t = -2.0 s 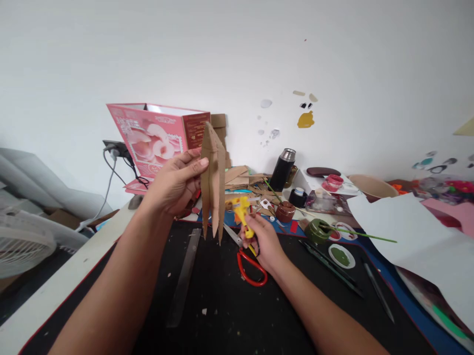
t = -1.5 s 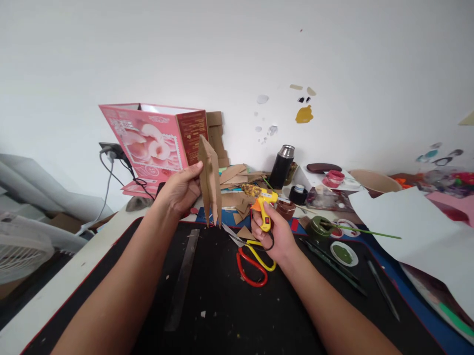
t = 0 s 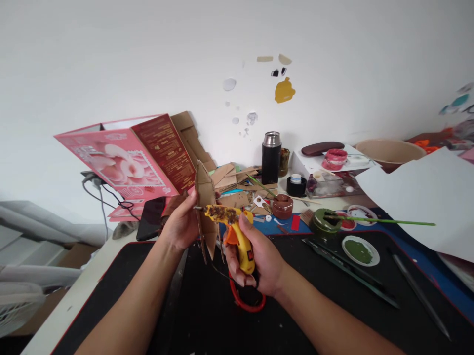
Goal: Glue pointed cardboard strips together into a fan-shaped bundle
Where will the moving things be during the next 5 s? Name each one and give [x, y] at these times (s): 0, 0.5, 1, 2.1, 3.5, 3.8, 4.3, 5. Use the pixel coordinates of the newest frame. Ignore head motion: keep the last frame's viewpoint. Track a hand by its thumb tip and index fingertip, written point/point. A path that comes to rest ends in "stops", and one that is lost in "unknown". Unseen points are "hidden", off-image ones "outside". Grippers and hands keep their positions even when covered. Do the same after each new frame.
pointed cardboard strip assembly: [206, 201] [207, 203] [213, 211] [217, 197] [218, 199] stops
yellow hot glue gun: [234, 223] [232, 226] [244, 212] [246, 214] [240, 215] stops
left hand: [200, 191]/[209, 190] [203, 192]/[215, 193] [208, 198]/[215, 194] [227, 208]/[212, 190] [228, 212]/[218, 193] [230, 212]/[219, 194] stops
right hand: [243, 206]/[227, 250] [242, 206]/[218, 255] [236, 213]/[222, 230] [228, 216]/[230, 239] [226, 220]/[233, 246] [226, 219]/[234, 246] stops

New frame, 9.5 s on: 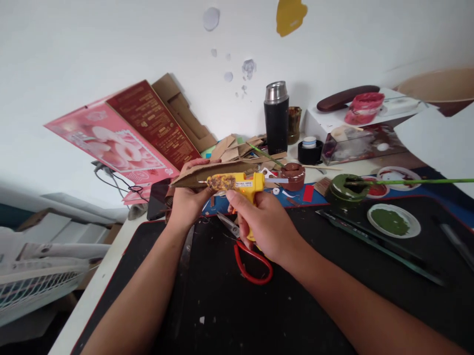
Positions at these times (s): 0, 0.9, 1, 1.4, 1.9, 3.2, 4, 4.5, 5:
pointed cardboard strip assembly: [207, 172] [214, 174] stops
left hand: [224, 185]/[208, 164] [230, 190]/[215, 168] [230, 191]/[216, 169] stops
right hand: [224, 190]/[232, 215] [221, 196]/[233, 223] [221, 196]/[233, 223] [221, 197]/[235, 225] [225, 194]/[235, 221] [225, 194]/[235, 220] [223, 195]/[239, 226] stops

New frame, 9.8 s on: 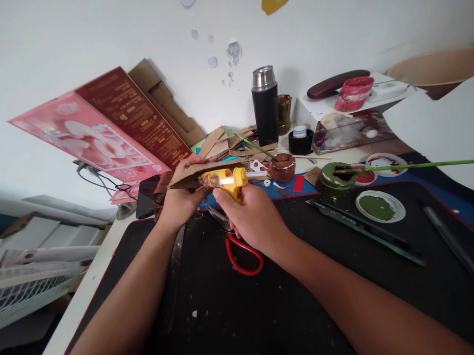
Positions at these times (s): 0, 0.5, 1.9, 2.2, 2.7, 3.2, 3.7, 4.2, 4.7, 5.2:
right hand: [215, 189]/[226, 211] [215, 190]/[227, 211] [210, 191]/[226, 216] [209, 192]/[226, 217] [207, 193]/[227, 220] [206, 194]/[223, 219] [207, 190]/[224, 217] [207, 191]/[224, 217] [210, 190]/[225, 215] [211, 189]/[224, 213]

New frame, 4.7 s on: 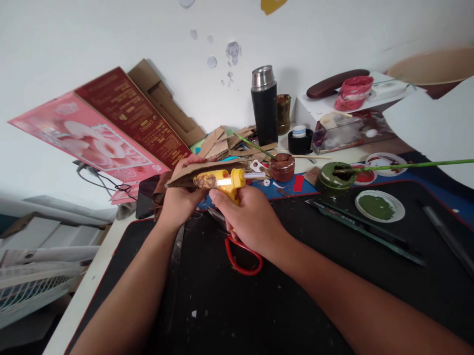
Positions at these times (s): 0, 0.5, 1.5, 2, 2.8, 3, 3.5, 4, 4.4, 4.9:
pointed cardboard strip assembly: [201, 168] [200, 168] [193, 170] [179, 170] [147, 187] [147, 190] [150, 193] [167, 193] [187, 191] [192, 195]
yellow hot glue gun: [223, 179] [224, 179] [231, 174] [252, 160] [247, 163] [247, 162] [246, 166] [243, 168] [243, 168] [246, 165]
left hand: [218, 184]/[204, 164] [217, 183]/[203, 163] [214, 181]/[200, 161] [162, 162]/[182, 158] [118, 140]/[160, 151] [128, 140]/[163, 151] [140, 142]/[168, 151] [153, 143]/[182, 159] [165, 150]/[195, 158] [174, 153]/[203, 163]
right hand: [209, 190]/[224, 215] [211, 189]/[224, 213] [211, 181]/[223, 208] [227, 159]/[236, 190] [225, 162]/[243, 199] [226, 162]/[243, 200] [230, 167]/[243, 203] [221, 170]/[239, 202] [219, 170]/[239, 204] [221, 165]/[235, 191]

